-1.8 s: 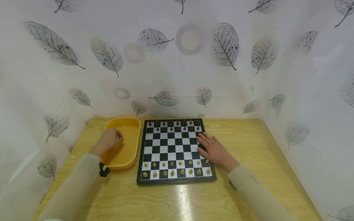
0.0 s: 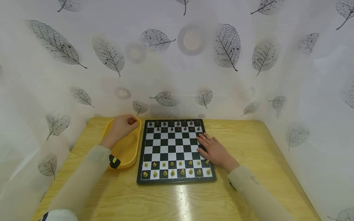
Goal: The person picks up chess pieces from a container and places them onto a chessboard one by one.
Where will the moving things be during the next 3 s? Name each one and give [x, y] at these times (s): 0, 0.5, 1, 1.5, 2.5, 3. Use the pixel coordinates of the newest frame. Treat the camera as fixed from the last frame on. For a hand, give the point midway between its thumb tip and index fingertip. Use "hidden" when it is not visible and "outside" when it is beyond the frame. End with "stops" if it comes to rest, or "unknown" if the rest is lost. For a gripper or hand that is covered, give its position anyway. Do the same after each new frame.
dark brown chess pawn: [135, 121] [143, 121] [148, 122] [150, 126] stops
left hand: [137, 123] [144, 122] [148, 123] [150, 126] [151, 129] [151, 129]

